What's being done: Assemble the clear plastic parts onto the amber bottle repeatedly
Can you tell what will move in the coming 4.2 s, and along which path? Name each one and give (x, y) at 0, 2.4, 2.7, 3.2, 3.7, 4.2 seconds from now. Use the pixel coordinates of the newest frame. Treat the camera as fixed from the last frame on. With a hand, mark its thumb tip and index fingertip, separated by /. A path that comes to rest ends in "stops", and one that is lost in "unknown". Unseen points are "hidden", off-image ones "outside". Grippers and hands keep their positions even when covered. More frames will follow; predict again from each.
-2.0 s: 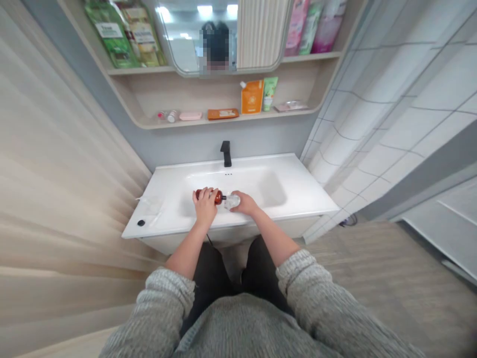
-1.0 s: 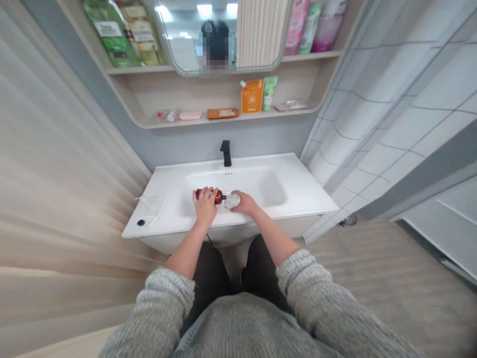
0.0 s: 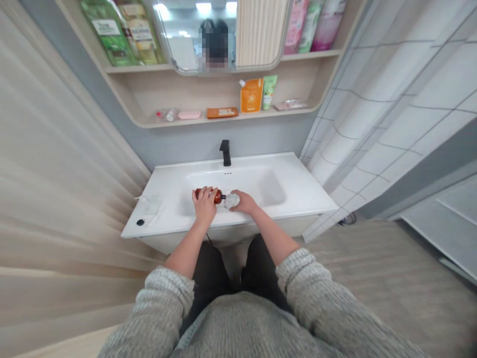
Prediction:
amber bottle: (210, 196) (212, 194) (212, 194) (217, 196) (225, 193) (233, 194)
clear plastic bottle: (232, 201) (301, 189) stops
left hand: (212, 201)/(218, 189) (217, 199)/(208, 189) (217, 199)/(208, 188) (221, 203)/(216, 190) (226, 205)/(221, 189) (217, 198)/(216, 190)
right hand: (231, 210)/(230, 194) (295, 189)/(309, 184) (298, 184)/(318, 178) (220, 204)/(224, 189) (220, 202)/(224, 189) (226, 200)/(231, 188)

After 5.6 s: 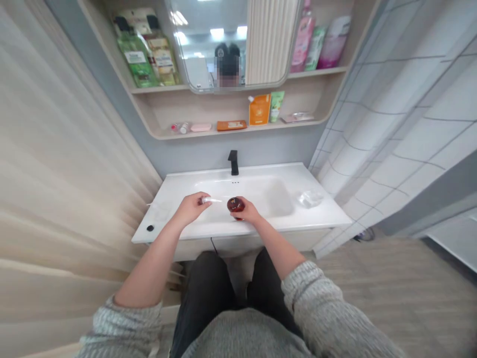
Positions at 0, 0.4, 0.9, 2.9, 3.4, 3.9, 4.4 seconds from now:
white pump head with tube: (208, 200) (224, 198) (232, 200) (233, 202) (235, 200) (233, 197) (223, 188)
left hand: (211, 202)/(210, 199) (228, 201)/(226, 200) (234, 204)/(234, 198) (237, 202)/(233, 198) (236, 202)/(233, 199) (233, 196)/(231, 190) (224, 188)/(222, 187)

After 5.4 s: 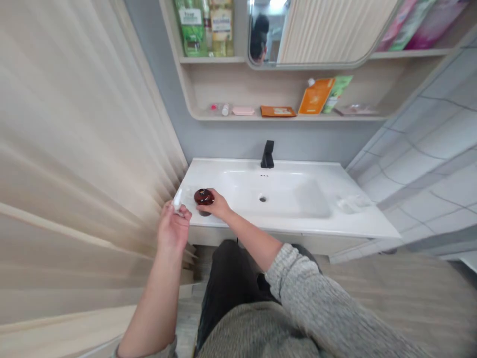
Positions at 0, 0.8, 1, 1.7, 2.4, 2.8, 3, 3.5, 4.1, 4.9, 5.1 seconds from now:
clear plastic bottle: (352, 205) (352, 205) (354, 207) (329, 198) (269, 203) (268, 205) (269, 207) stops
white pump head with tube: (178, 201) (224, 201) (251, 200) (259, 194) (272, 190) (269, 195) (273, 199) (280, 203) (276, 202) stops
left hand: (173, 205)/(173, 205) (219, 203)/(217, 200) (247, 201)/(243, 199) (260, 193)/(253, 193) (272, 192)/(269, 189) (268, 197)/(267, 195) (270, 202)/(269, 200) (273, 208)/(281, 205) (276, 207)/(275, 203) (276, 206)/(273, 200) (274, 202)/(266, 200)
right hand: (195, 208)/(202, 192) (265, 206)/(267, 203) (347, 207)/(362, 205) (326, 202)/(335, 195) (269, 212)/(271, 197) (267, 213)/(268, 198) stops

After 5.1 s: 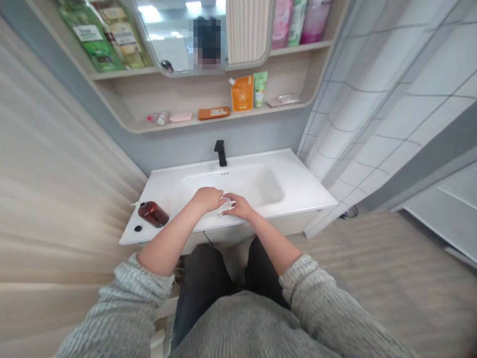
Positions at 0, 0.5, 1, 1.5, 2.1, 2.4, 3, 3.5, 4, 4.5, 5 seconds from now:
clear plastic bottle: (226, 207) (225, 208) (232, 197) (296, 174) (291, 167) stops
white pump head with tube: (224, 199) (225, 201) (232, 190) (301, 166) (297, 159) stops
clear plastic bottle: hidden hidden hidden hidden hidden hidden hidden (124, 203) (189, 212) (233, 225) (231, 237)
white pump head with tube: (135, 204) (135, 204) (135, 204) (135, 204) (135, 204) (135, 204) (135, 204) (111, 198) (177, 211) (223, 217) (222, 229)
left hand: (226, 199)/(221, 199) (222, 204)/(227, 199) (208, 207)/(205, 204) (210, 208)/(208, 209) (211, 209)/(207, 208) (210, 209)/(208, 206) (129, 208)/(129, 197) (117, 199)/(110, 200) (183, 217)/(180, 211) (231, 221)/(226, 217) (234, 232)/(225, 210)
right hand: (222, 214)/(221, 198) (222, 214)/(222, 199) (230, 202)/(237, 190) (288, 174)/(302, 169) (284, 179)/(303, 171) (260, 206)/(264, 205) (239, 209)/(243, 212) (238, 209)/(243, 211) (221, 229)/(222, 200) (223, 237)/(226, 218) (221, 250)/(225, 227)

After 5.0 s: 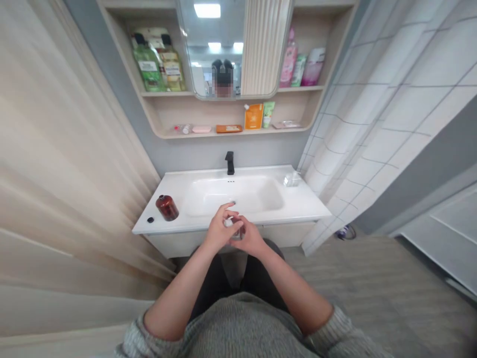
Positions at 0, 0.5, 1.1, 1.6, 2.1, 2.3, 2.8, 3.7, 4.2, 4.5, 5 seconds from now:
amber bottle: (167, 207) (167, 207) (167, 207) (167, 207) (167, 207) (167, 207) (167, 207) (164, 205) (202, 185) (224, 191) (227, 196)
clear plastic bottle: (236, 230) (239, 227) (236, 233) (237, 233) (246, 220) (247, 216) (251, 218) (252, 215) (245, 196) (247, 199) (243, 201)
white pump head with tube: (229, 223) (233, 220) (226, 227) (222, 225) (152, 226) (166, 225) (173, 221) (172, 221) (172, 221) (172, 221) hidden
left hand: (240, 224)/(233, 205) (240, 225)/(236, 204) (236, 227)/(236, 217) (228, 227)/(227, 222) (157, 227)/(150, 227) (167, 226)/(163, 226) (173, 221)/(170, 224) (172, 207)/(158, 206) (208, 191)/(199, 183) (229, 199)/(223, 187) (228, 203)/(227, 192)
right hand: (227, 240)/(231, 221) (229, 239)/(233, 219) (227, 244)/(230, 224) (228, 244)/(233, 226) (241, 226)/(247, 215) (241, 223)/(248, 212) (246, 223)/(252, 213) (247, 220)/(253, 210) (241, 201)/(246, 191) (241, 204)/(247, 195) (238, 207)/(242, 197)

